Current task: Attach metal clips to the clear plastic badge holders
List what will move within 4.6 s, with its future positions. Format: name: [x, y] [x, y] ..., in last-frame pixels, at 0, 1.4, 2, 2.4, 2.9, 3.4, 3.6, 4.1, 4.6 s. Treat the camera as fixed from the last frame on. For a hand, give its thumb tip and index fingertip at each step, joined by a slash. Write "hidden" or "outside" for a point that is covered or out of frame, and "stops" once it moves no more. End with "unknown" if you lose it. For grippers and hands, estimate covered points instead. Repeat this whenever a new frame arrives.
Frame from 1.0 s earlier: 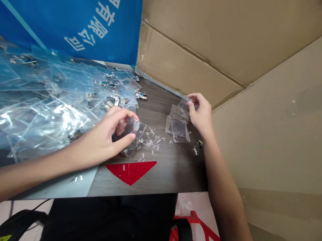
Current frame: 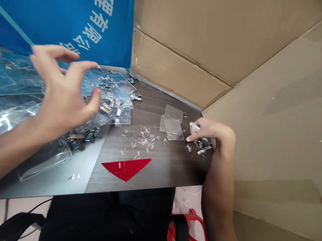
clear plastic badge holder: [195, 129] [139, 133] [126, 125] [125, 128] [134, 126] [126, 123] [126, 123] [125, 127] [123, 128]
metal badge clip: hidden hidden [146, 121] [146, 123] [152, 124] [145, 127] [145, 128] [139, 128] [132, 128]
left hand: [109, 101]/[106, 70] [136, 137]/[130, 129] [128, 119]/[128, 119] [130, 123]/[135, 109] [133, 130]/[138, 123] [133, 128]/[129, 110] [133, 127]/[129, 113] [129, 128]/[134, 104] [130, 125]/[130, 113]
right hand: [189, 141]/[196, 137] [138, 105]/[133, 110] [138, 110]/[141, 122] [119, 135]/[136, 115] [136, 118]/[142, 127] [134, 127]/[134, 131] [132, 128]/[132, 133] [139, 121]/[135, 125] [128, 127]/[132, 135]

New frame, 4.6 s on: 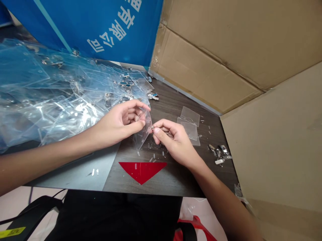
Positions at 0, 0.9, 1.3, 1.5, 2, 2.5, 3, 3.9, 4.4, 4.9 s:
metal badge clip: [153, 129] [155, 133] [148, 132] [150, 133] [153, 134] [155, 134] [157, 135] [157, 137] [158, 136] [160, 136]
left hand: [151, 126]/[151, 113] [148, 125]/[145, 112] [146, 127]/[152, 107] [152, 130]/[154, 107] [152, 131]/[150, 110] [153, 133]/[152, 113] [155, 133]/[152, 113] [156, 138]/[153, 120] [155, 136]/[154, 116] [155, 136]/[152, 112]
right hand: [150, 128]/[152, 137] [150, 136]/[143, 138] [149, 133]/[145, 138] [150, 133]/[146, 139] [146, 140]/[146, 141] [143, 142]/[146, 141] [150, 135]/[147, 142] [151, 140]/[149, 147] [151, 139]/[149, 145] [153, 137]/[151, 142]

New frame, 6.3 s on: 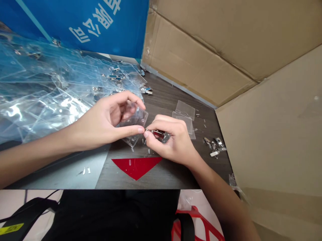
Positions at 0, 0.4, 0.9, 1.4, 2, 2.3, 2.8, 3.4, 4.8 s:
clear plastic badge holder: [133, 125] [131, 107] hidden hidden [42, 65] stops
clear plastic badge holder: [185, 110] [185, 110] [185, 110] [185, 110] [183, 108] [183, 109] [171, 105] [139, 126] [139, 113]
metal badge clip: [153, 132] [141, 121] hidden hidden hidden hidden hidden hidden hidden
left hand: [143, 127]/[143, 111] [139, 117]/[136, 96] unknown
right hand: [145, 132]/[147, 141] [144, 127]/[139, 119] [205, 140]/[205, 139] [210, 134]/[203, 130] [174, 108]/[188, 115] [176, 109]/[187, 113] [161, 109]/[164, 115] [147, 119]/[140, 127] [148, 121]/[151, 111]

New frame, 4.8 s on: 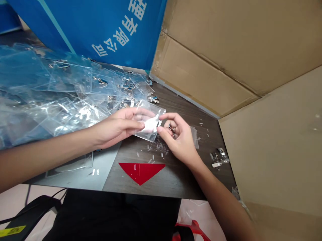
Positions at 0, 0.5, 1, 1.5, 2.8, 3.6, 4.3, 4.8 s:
clear plastic badge holder: [149, 122] [154, 125] [161, 131] [147, 136] [142, 131] [148, 132] [149, 133] [144, 131]
metal badge clip: [172, 129] [171, 134] [181, 133] [171, 139] [165, 124] [158, 135] [154, 135] [158, 133]
left hand: [153, 128]/[156, 117] [154, 137]/[155, 115] [154, 138]/[162, 128] [148, 142]/[146, 126] [148, 134]/[149, 115] [154, 131]/[153, 117] [153, 132]/[145, 121] [154, 134]/[148, 113]
right hand: [155, 128]/[159, 120] [155, 132]/[152, 134] [169, 126]/[164, 130] [160, 135]/[154, 133] [162, 122]/[159, 121] [152, 139]/[161, 132] [152, 135]/[160, 133] [152, 143]/[156, 130]

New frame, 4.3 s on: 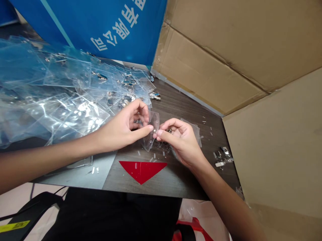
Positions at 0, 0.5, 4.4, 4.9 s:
left hand: [154, 130]/[146, 118] [155, 132]/[149, 109] unknown
right hand: [153, 132]/[162, 131] [154, 141]/[158, 128] [208, 139]/[200, 137] unknown

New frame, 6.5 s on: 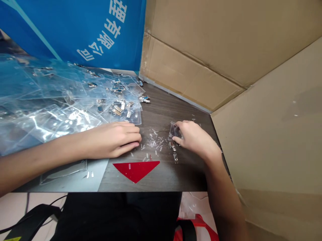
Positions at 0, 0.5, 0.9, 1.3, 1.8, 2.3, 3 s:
clear plastic badge holder: [176, 131] [177, 122] [149, 133] [147, 135] [140, 133] [142, 143] [137, 133]
left hand: [139, 143]/[137, 148] [140, 143]/[142, 146] [149, 147]/[150, 132] [142, 132]/[146, 137] [145, 129]/[148, 132] [147, 146]/[143, 140] [140, 145]/[145, 126]
right hand: [175, 137]/[176, 132] [176, 122]/[172, 112] [153, 114]/[163, 126] [152, 120]/[153, 135] [149, 131]/[147, 134] [148, 141]/[142, 148] [150, 127]/[156, 122]

